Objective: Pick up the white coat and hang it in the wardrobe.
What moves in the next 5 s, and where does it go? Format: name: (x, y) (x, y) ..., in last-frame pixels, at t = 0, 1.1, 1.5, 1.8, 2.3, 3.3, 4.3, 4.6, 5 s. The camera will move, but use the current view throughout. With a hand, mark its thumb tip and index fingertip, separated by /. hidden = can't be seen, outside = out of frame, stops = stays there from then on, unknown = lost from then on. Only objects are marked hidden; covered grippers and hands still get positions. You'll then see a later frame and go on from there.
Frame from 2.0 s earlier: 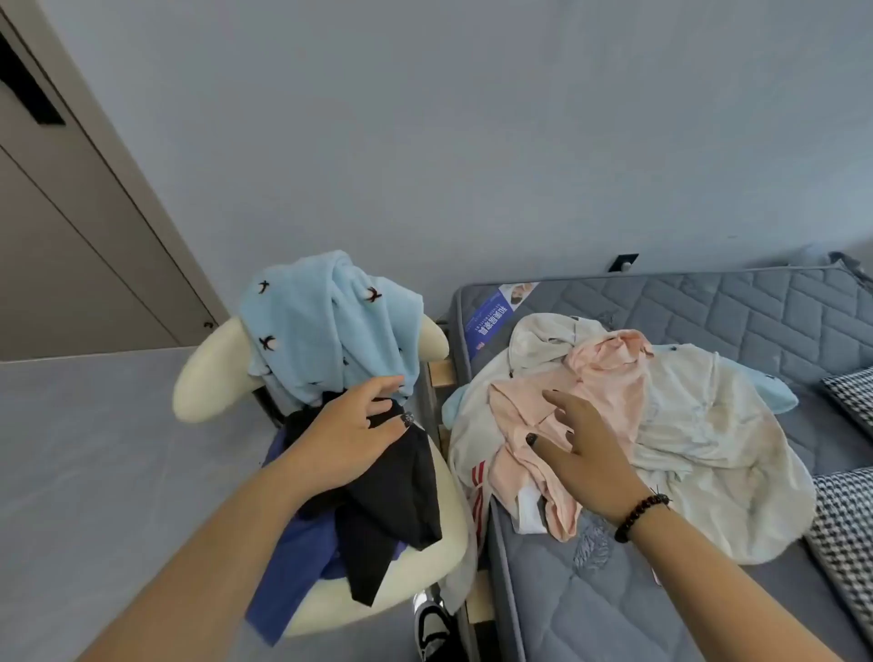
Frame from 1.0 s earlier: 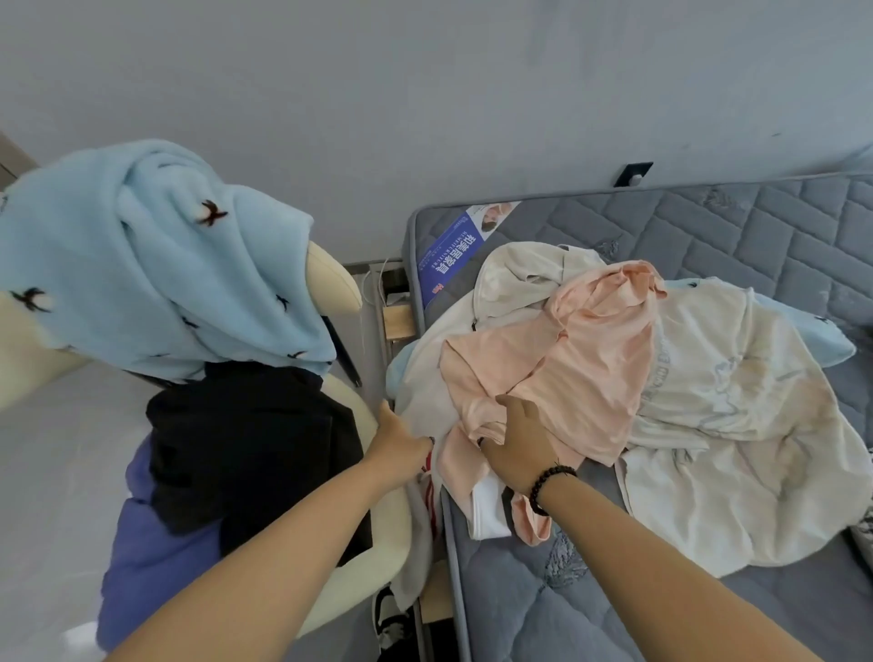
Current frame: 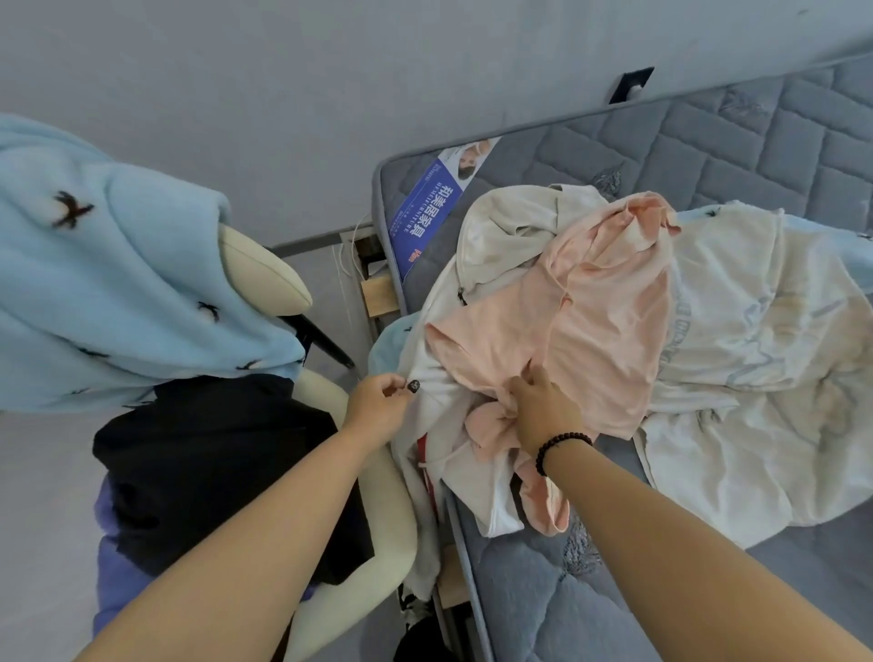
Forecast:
white hooded coat with red stripes: (436, 389) (525, 362) (476, 450) (580, 396) (544, 453) (520, 413) (603, 425) (705, 419) hidden
pink garment: (573, 334) (797, 488) (786, 566) outside outside (690, 350) hidden hidden hidden
right hand: (528, 408)/(514, 393) (628, 345)/(693, 213) (690, 327)/(641, 310) outside (627, 435)/(638, 344) (655, 362)/(667, 341) (819, 414)/(847, 373) outside unknown

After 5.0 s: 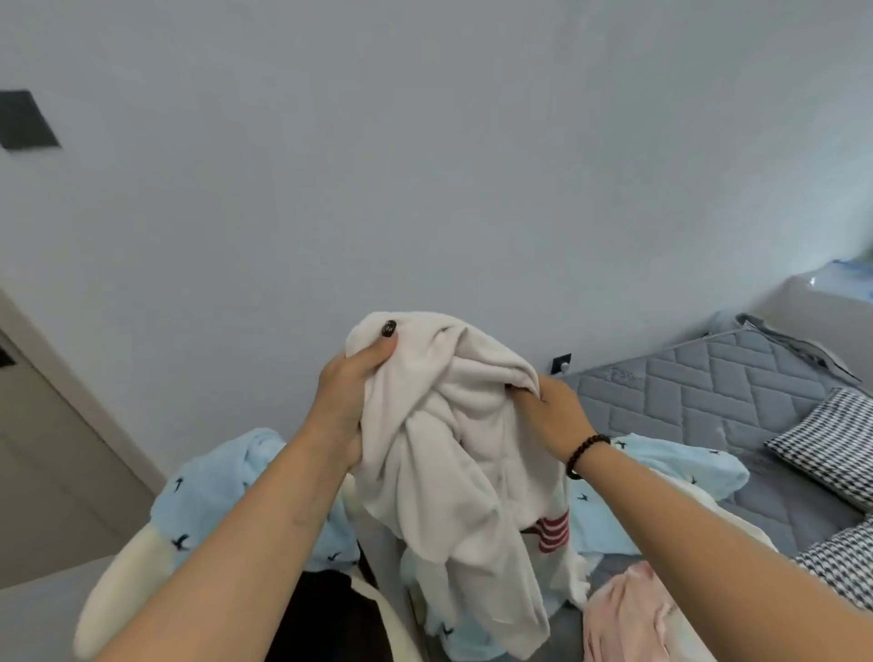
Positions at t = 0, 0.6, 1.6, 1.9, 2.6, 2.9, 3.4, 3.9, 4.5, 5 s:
white hooded coat with red stripes: (457, 471) (263, 608) outside outside hidden hidden hidden hidden hidden hidden
left hand: (401, 333)/(408, 340) (140, 519)/(72, 455) unknown
right hand: (515, 380)/(524, 406) (178, 343)/(178, 360) unknown

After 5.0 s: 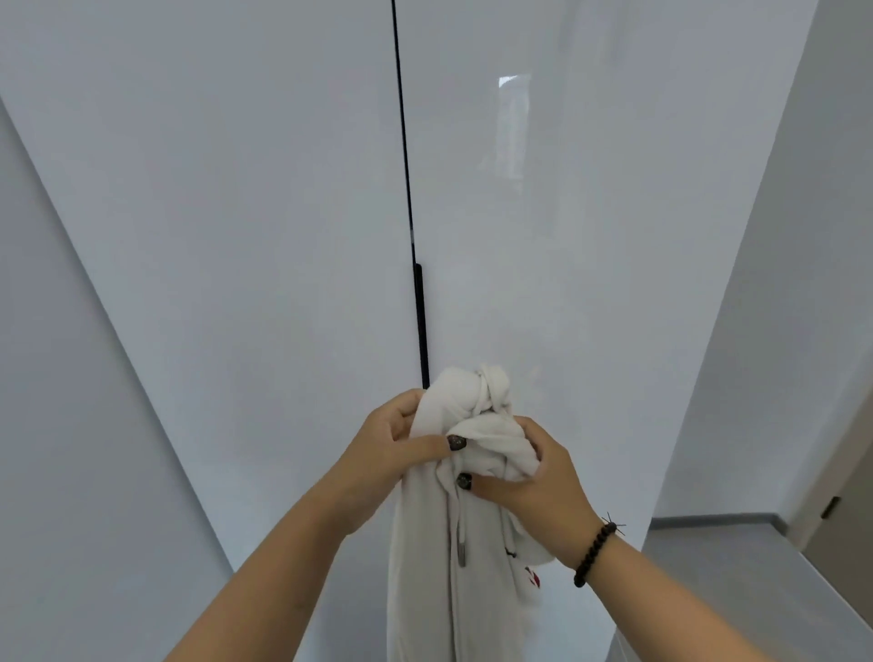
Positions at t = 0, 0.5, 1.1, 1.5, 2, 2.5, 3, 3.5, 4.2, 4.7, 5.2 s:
white hooded coat with red stripes: (457, 525) (464, 491) (557, 527) (606, 604) outside outside outside outside outside outside (617, 595)
wardrobe door with black handle: (573, 314) (570, 297) (563, 291) (572, 290) (605, 293) (607, 299) (744, 364) outside outside outside outside
plain wardrobe door: (259, 314) (259, 314) (259, 314) (259, 314) (259, 314) (259, 314) (259, 314) (259, 314) (259, 314) (259, 314) (250, 297)
left hand: (461, 441)/(462, 403) (432, 320)/(412, 316) (411, 337)/(403, 305) (424, 368)/(414, 333) (482, 424)/(466, 399) (529, 438)/(453, 379) (778, 502)/(660, 516) outside outside (727, 505)/(716, 535) (478, 414)/(474, 381)
right hand: (464, 486)/(483, 438) (484, 459)/(505, 423) (565, 500)/(591, 454) (619, 569)/(645, 510) outside/(700, 639) outside outside outside outside outside (650, 607)/(680, 548)

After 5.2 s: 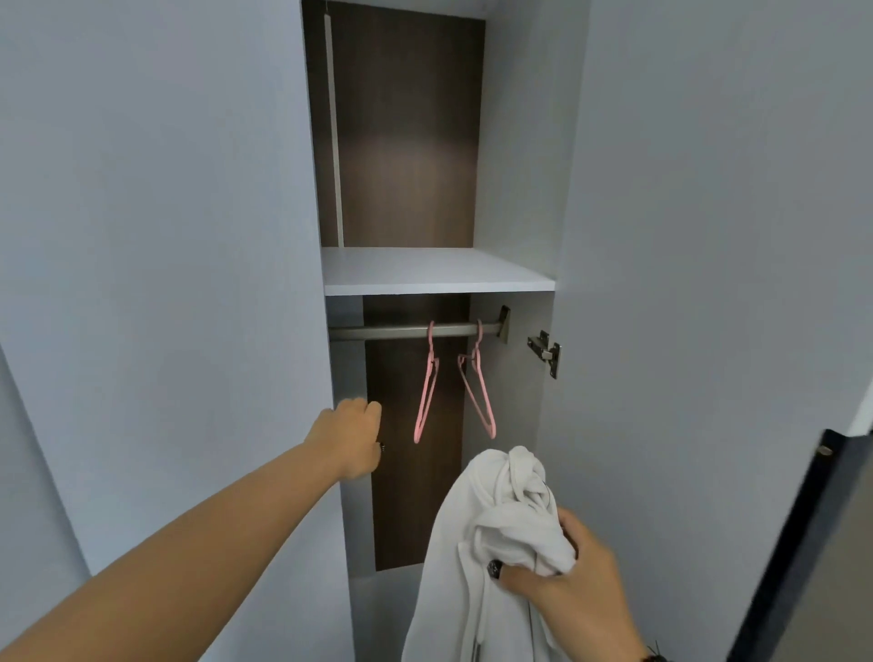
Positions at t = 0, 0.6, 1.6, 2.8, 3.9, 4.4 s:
white hooded coat with red stripes: (477, 566) (440, 532) outside outside outside outside
plain wardrobe door: (170, 341) (216, 328) (125, 427) outside outside outside
left hand: (381, 440)/(378, 412) (327, 434)/(329, 416) (224, 573)/(239, 531) outside outside outside
right hand: (502, 573)/(519, 522) (451, 523)/(479, 487) outside/(448, 626) outside outside outside

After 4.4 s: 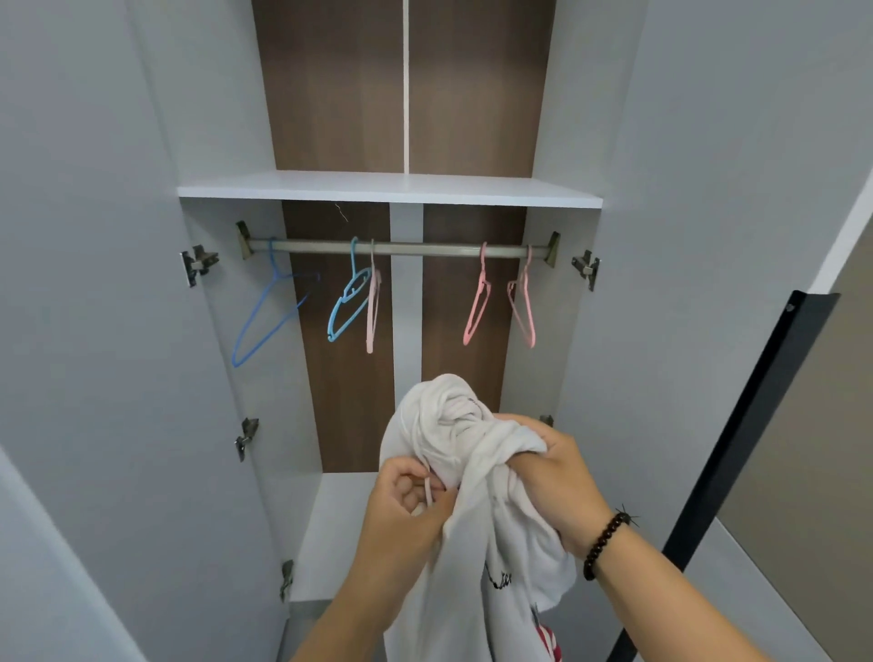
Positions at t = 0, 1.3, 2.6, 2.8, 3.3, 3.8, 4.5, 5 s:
white hooded coat with red stripes: (471, 525) (347, 438) (234, 397) (231, 399) (227, 405) (247, 401) (296, 436) (310, 449)
dark blue wire hanger: (273, 307) (273, 307) (271, 298) (271, 300) (287, 303) (315, 322) (400, 366) (434, 375)
left hand: (458, 486)/(439, 481) (299, 339)/(314, 349) (207, 346)/(228, 353) (208, 350)/(227, 360) (205, 356)/(224, 367) (260, 347)/(254, 353) (274, 337)/(268, 343) (289, 329)/(278, 334)
right hand: (495, 452)/(477, 426) (439, 424)/(417, 427) (245, 318)/(243, 316) (246, 316)/(244, 318) (269, 299)/(263, 298) (319, 318)/(304, 322) (430, 356)/(426, 374) (492, 362)/(466, 380)

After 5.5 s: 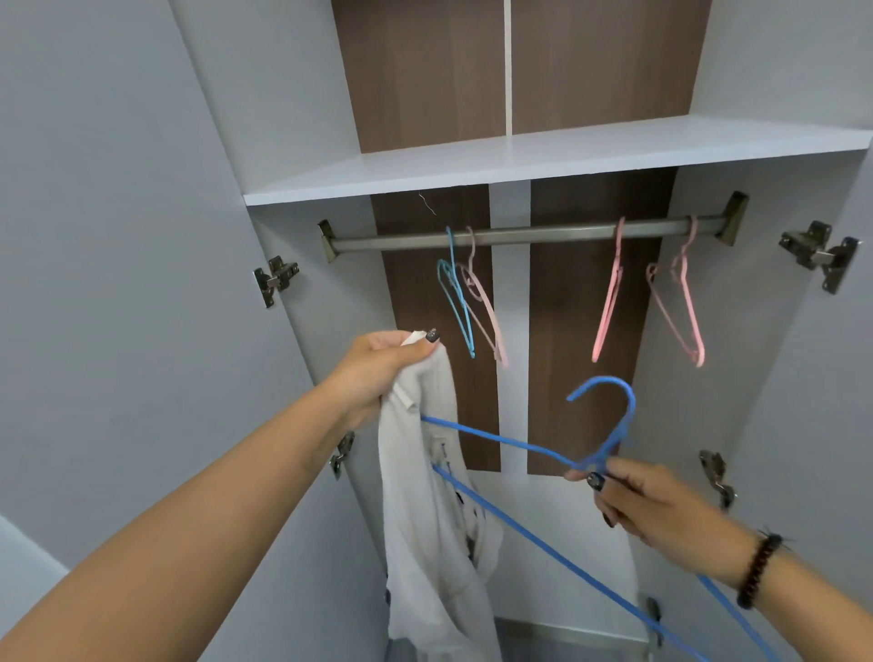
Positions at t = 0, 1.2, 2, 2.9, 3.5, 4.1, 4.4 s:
white hooded coat with red stripes: (434, 512) (437, 500) (414, 491) (424, 510) (507, 509) (511, 494) (491, 496)
dark blue wire hanger: (580, 498) (552, 445) (505, 324) (418, 418) (492, 483) (481, 427) (459, 414)
left hand: (435, 345)/(440, 354) (461, 377)/(464, 378) (405, 324)/(418, 327) (336, 384)/(339, 390) (417, 439)/(395, 458) (404, 433)/(404, 448) (385, 423)/(390, 439)
right hand: (600, 487)/(570, 489) (544, 401)/(535, 401) (472, 532)/(489, 570) (615, 407)/(615, 423) (611, 306)/(596, 320) (548, 298)/(534, 297) (540, 389)/(550, 345)

